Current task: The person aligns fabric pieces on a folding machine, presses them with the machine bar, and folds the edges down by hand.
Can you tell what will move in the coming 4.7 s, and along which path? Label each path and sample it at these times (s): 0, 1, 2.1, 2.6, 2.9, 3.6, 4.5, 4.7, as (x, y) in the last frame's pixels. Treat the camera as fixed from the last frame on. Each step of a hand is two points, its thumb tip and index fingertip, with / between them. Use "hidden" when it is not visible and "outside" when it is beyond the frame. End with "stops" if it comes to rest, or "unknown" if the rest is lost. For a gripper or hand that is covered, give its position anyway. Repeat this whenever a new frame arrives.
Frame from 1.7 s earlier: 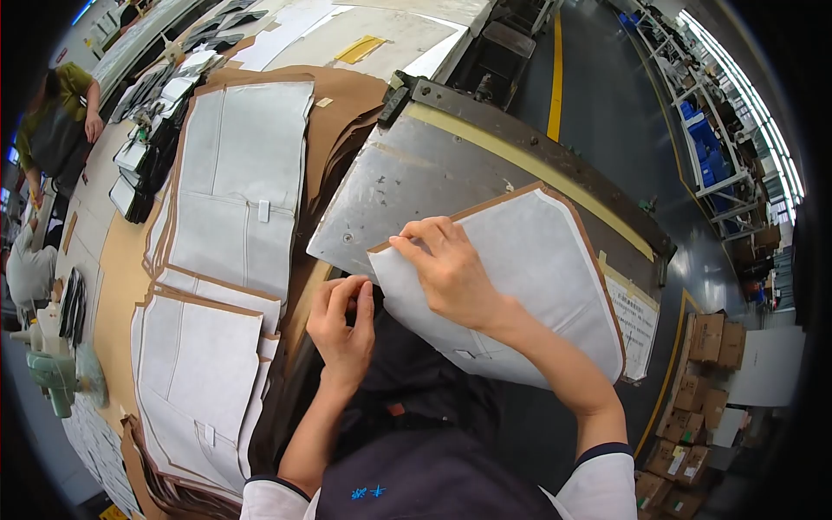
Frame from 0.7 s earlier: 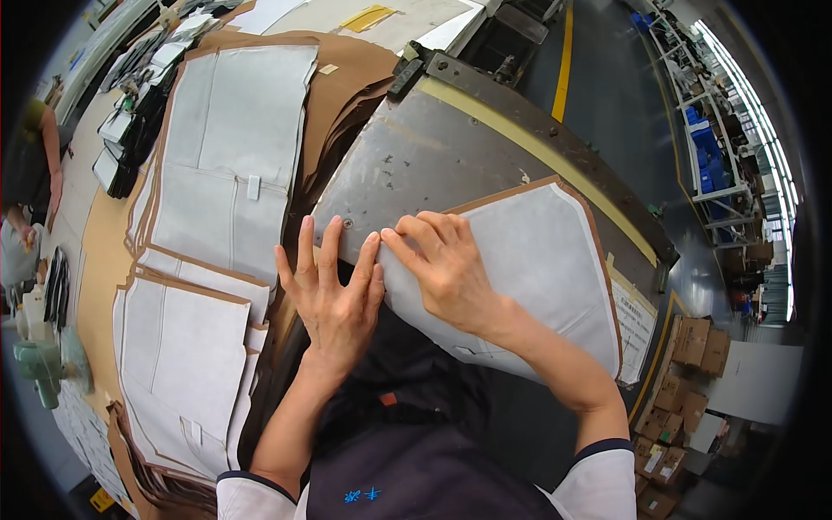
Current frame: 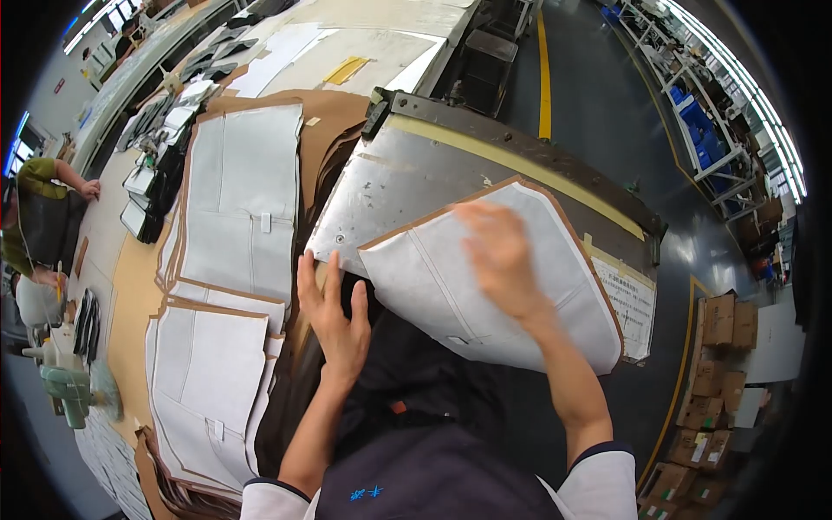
brown fabric panel with white lining: (494, 279) (710, 227) (515, 273) (390, 180) (451, 268) (432, 270) (175, 408) (190, 407)
left hand: (355, 286)/(333, 254) (663, 364)/(718, 320) (535, 345)/(561, 319) (38, 223)/(126, 89) (312, 319)/(318, 312) (303, 331)/(315, 330) outside/(162, 518) outside
right hand: (471, 243)/(461, 212) (675, 158)/(647, 119) (538, 378)/(527, 373) (479, 310)/(430, 293) (582, 320)/(582, 294) (577, 315)/(577, 293) (232, 295)/(224, 262) (190, 310)/(189, 289)

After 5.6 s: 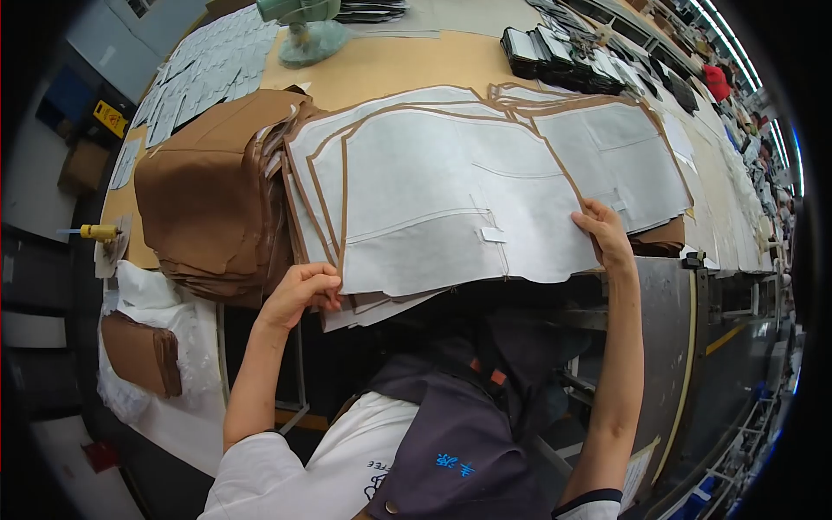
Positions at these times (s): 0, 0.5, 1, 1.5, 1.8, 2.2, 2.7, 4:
brown fabric panel with white lining: (462, 201) (705, 309) (654, 429) (665, 402) (651, 396) (652, 405) (657, 397) (652, 397)
left hand: (337, 277)/(337, 286) (611, 245)/(608, 246) (665, 335)/(669, 323) (668, 330)/(674, 313) (679, 323)/(687, 314) (663, 357)/(678, 356) (659, 356)/(673, 352) (660, 352)/(671, 350)
right hand: (572, 212)/(568, 202) (698, 443)/(705, 434) (572, 512)/(571, 511) (672, 348)/(683, 343) (671, 370)/(678, 365) (670, 384)/(677, 379) (671, 354)/(677, 355) (669, 350)/(672, 350)

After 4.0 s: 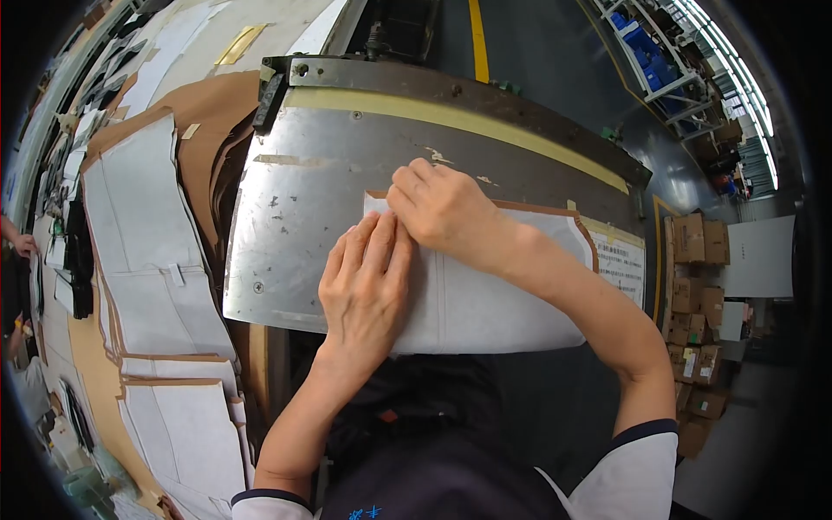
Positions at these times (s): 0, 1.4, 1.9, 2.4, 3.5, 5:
left hand: (395, 252)/(399, 223) (390, 254)/(398, 226) (393, 254)/(397, 228) (392, 261)/(397, 231) (391, 263)/(399, 236) (382, 233)/(350, 191)
right hand: (403, 209)/(405, 203) (403, 205)/(400, 195) (404, 201)/(411, 191) (406, 215)/(405, 210) (404, 202)/(410, 195) (416, 197)/(412, 192)

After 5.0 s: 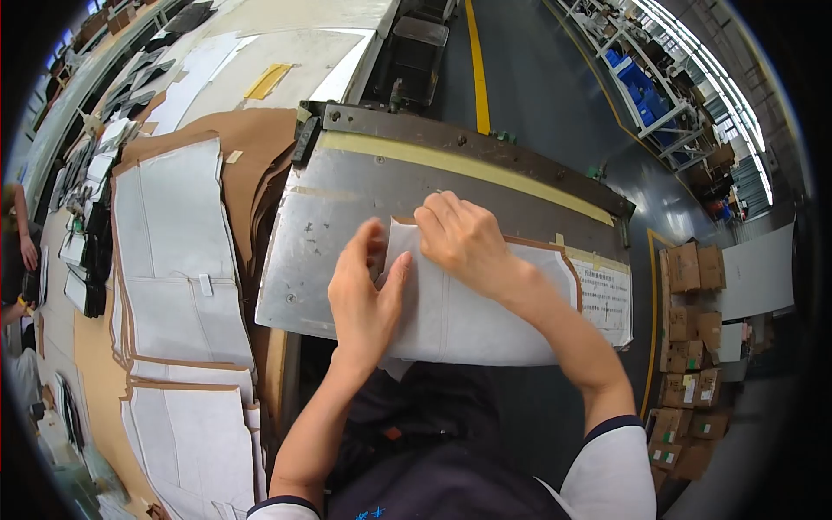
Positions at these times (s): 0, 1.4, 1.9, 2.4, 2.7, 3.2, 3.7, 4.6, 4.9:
brown fabric panel with white lining: (474, 309) (511, 315) (495, 308) (488, 309) (488, 302) (485, 310) (486, 310) (560, 328) (556, 285)
left hand: (402, 256)/(379, 221) (432, 231)/(429, 226) (441, 231)/(427, 250) (426, 224)/(418, 244) (422, 223)/(416, 240) (435, 223)/(427, 237) (431, 227)/(427, 228) (527, 273)/(519, 260) (461, 240)/(460, 234)
right hand: (429, 229)/(428, 224) (455, 222)/(472, 214) (449, 201)/(453, 202) (431, 221)/(436, 212) (458, 185)/(467, 175) (440, 215)/(444, 211) (437, 226)/(444, 222) (589, 311)/(580, 283) (568, 174)/(546, 154)

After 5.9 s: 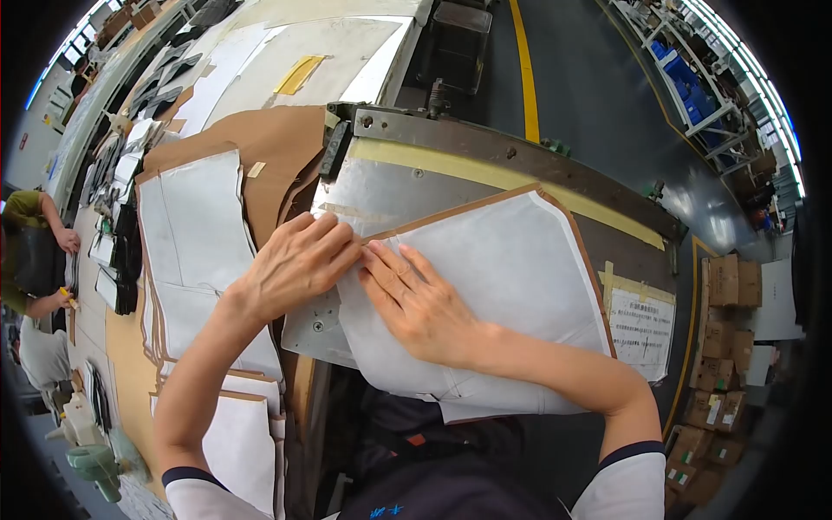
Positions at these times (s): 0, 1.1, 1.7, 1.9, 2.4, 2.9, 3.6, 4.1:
brown fabric panel with white lining: (474, 305) (478, 294) (479, 290) (478, 288) (479, 288) (501, 311) (499, 306) (486, 302)
left hand: (336, 261)/(350, 245) (344, 252)/(353, 241) (350, 246)/(347, 232) (359, 243)/(358, 232) (369, 238)/(363, 226) (391, 251)/(389, 241) (398, 245)/(396, 235) (383, 260)/(385, 247)
right hand: (390, 312)/(371, 272) (390, 315)/(369, 274) (389, 318)/(370, 276) (391, 319)/(371, 275) (387, 319)/(368, 278) (417, 351)/(400, 310) (421, 312)/(415, 273) (425, 280)/(415, 250)

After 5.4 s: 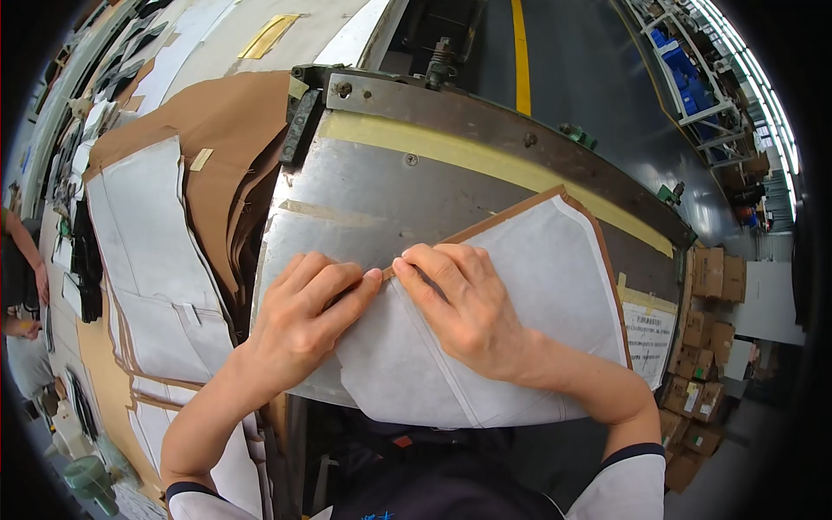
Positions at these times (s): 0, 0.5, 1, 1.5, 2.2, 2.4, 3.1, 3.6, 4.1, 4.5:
brown fabric panel with white lining: (491, 322) (490, 321) (484, 320) (485, 319) (479, 319) (480, 319) (480, 319) (480, 323) (473, 328) (468, 329)
left hand: (355, 306)/(376, 275) (355, 309)/(371, 278) (351, 312)/(369, 282) (348, 314)/(368, 284) (331, 321)/(356, 285) (332, 325)/(356, 284) (337, 324)/(353, 287) (335, 322)/(353, 288) (318, 328)/(342, 294) (321, 333)/(337, 299)
right hand: (418, 297)/(407, 262) (415, 299)/(403, 266) (414, 304)/(391, 264) (416, 304)/(389, 274) (412, 306)/(387, 272) (411, 305)/(388, 271) (408, 309)/(395, 278) (407, 310)/(383, 278) (393, 312)/(374, 282) (390, 315)/(378, 287)

